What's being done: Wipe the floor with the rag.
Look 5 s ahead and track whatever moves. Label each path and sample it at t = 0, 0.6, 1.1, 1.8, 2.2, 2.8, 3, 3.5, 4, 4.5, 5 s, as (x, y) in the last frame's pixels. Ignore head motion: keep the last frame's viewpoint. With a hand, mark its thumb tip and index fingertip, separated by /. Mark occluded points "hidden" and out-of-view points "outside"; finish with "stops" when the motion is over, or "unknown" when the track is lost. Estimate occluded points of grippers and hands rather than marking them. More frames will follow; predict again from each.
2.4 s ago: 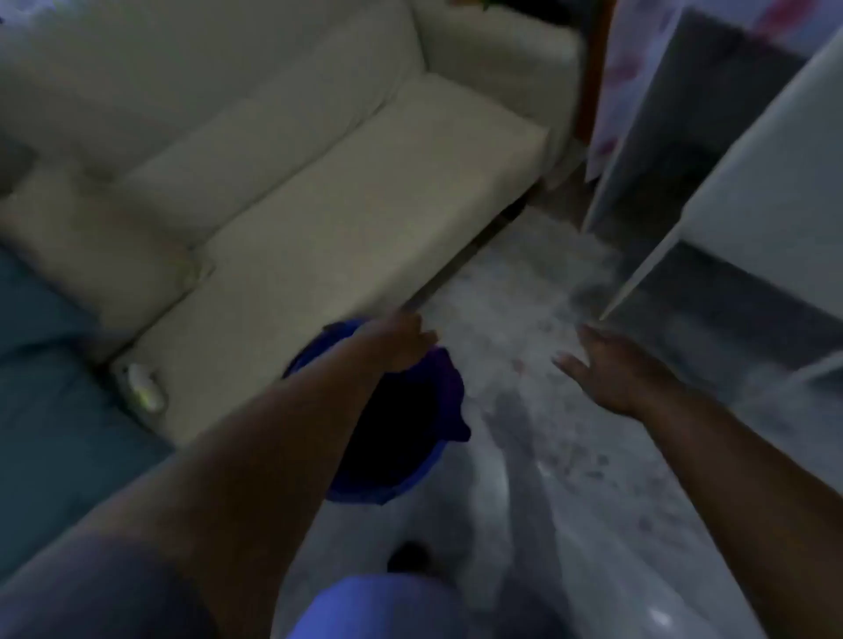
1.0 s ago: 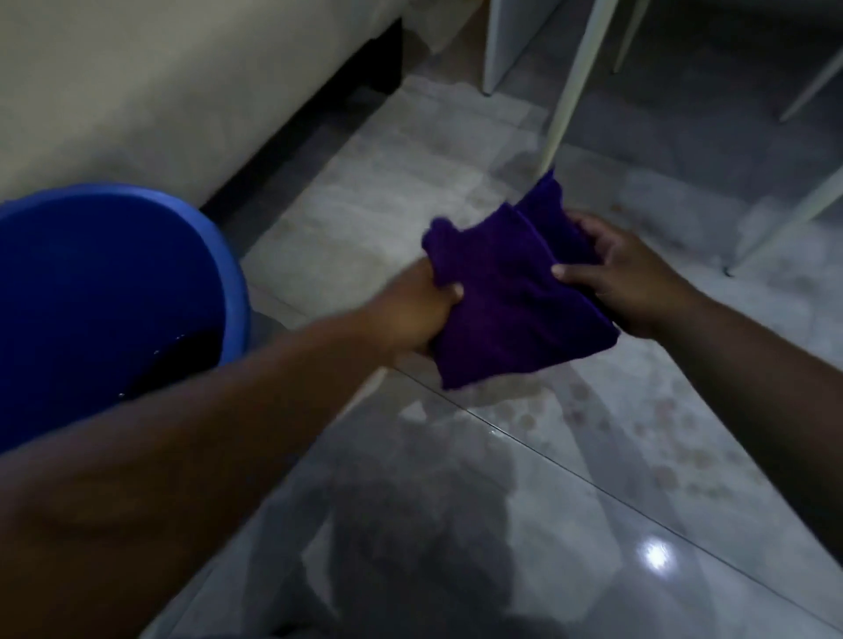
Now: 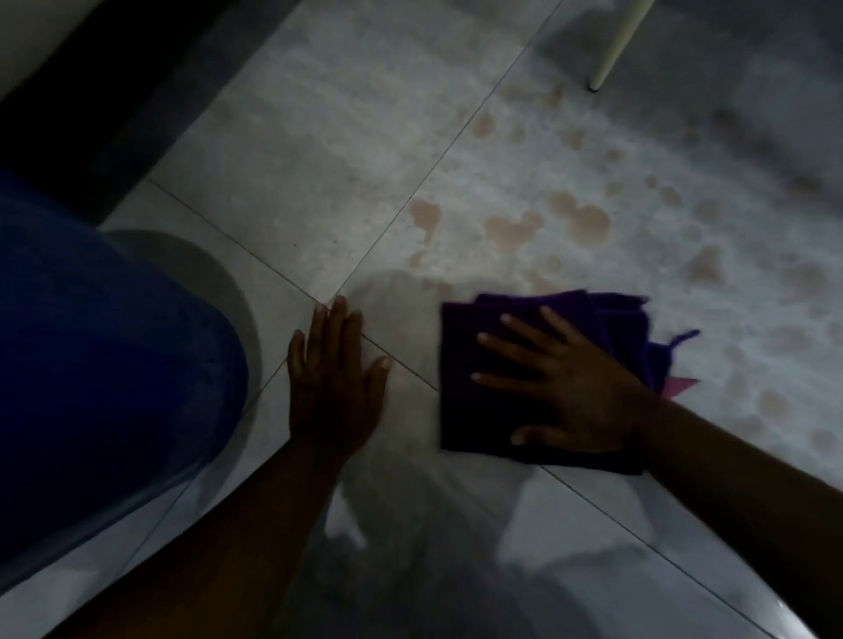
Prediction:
purple rag: (547, 379) (347, 223) (572, 205) (654, 224) (448, 126) (533, 35) (461, 44) (505, 95) (764, 149) (724, 150) (651, 278)
left hand: (382, 354)/(352, 313) (332, 344)/(285, 321) (376, 346)/(330, 313) (459, 262)/(412, 214) stops
right hand: (509, 430)/(480, 370) (297, 270)/(285, 214) (529, 218)/(539, 163) (588, 248)/(593, 191) (397, 171)/(390, 115) (476, 28)/(534, 1) (405, 58)/(433, 15) (448, 111)/(481, 70) (701, 157)/(730, 112) (654, 192)/(650, 144) (572, 324)/(572, 261)

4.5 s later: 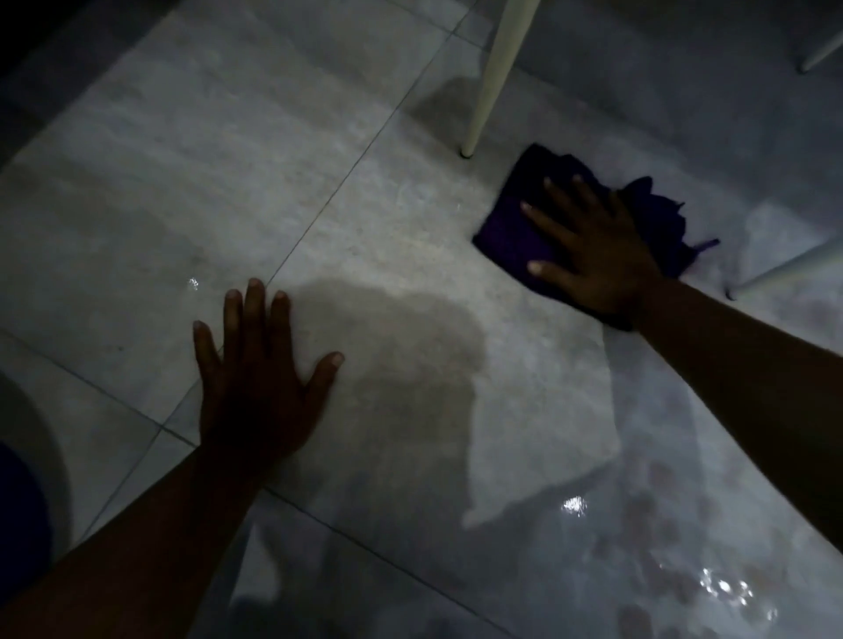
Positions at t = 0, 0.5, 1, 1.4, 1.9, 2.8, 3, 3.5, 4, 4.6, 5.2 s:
purple rag: (586, 235) (524, 365) (617, 431) outside outside outside outside outside outside outside outside
left hand: (330, 355)/(275, 296) (328, 355)/(273, 299) (387, 371)/(340, 316) (513, 438)/(487, 365) (577, 420)/(547, 371) (634, 399)/(606, 333) (635, 397)/(610, 332) (628, 395)/(604, 330) (628, 393)/(603, 330) (627, 416)/(612, 338) (348, 446)/(323, 378)
right hand: (533, 266)/(526, 213) (462, 417)/(459, 342) (535, 461)/(548, 383) outside/(740, 562) outside (791, 393)/(799, 334) (793, 310)/(812, 268) (819, 282)/outside (768, 524)/(801, 460) outside outside

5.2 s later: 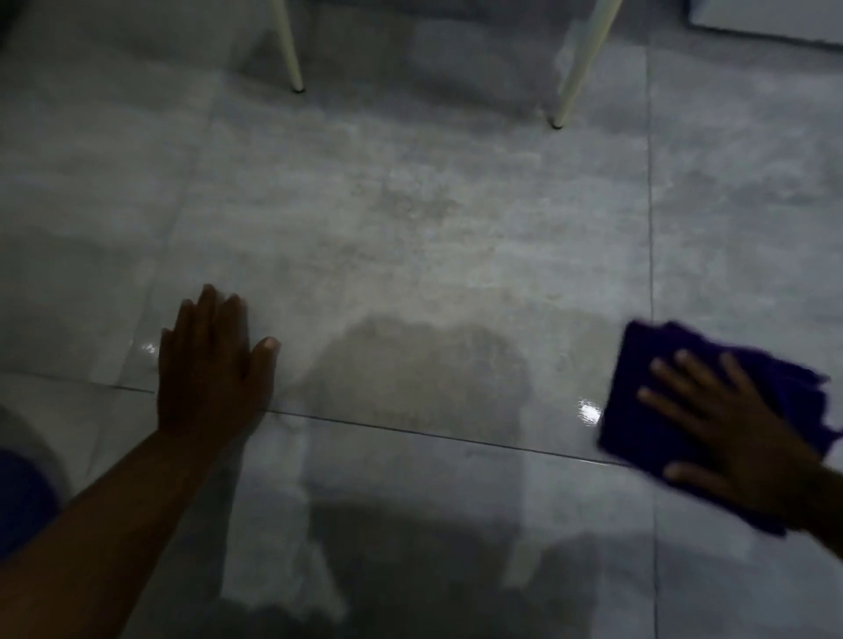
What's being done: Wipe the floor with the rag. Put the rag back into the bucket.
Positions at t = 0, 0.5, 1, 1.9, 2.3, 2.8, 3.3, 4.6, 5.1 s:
purple rag: (714, 422) (445, 399) (498, 235) (603, 479) (682, 452) (359, 315) (248, 393) (449, 304) (416, 303)
left hand: (267, 343)/(233, 304) (232, 368)/(198, 327) (233, 374)/(197, 330) (202, 372)/(156, 340) (215, 383)/(184, 354) (117, 397)/(112, 380) (97, 393)/(64, 361) (386, 282)/(350, 273) (396, 238)/(394, 234)
right hand: (651, 462)/(629, 387) (402, 471)/(363, 415) (434, 251)/(441, 193) (552, 551)/(516, 467) (608, 492)/(590, 402) (288, 369)/(277, 295) (191, 486)/(151, 422) (476, 364)/(473, 318) (463, 302)/(487, 274)

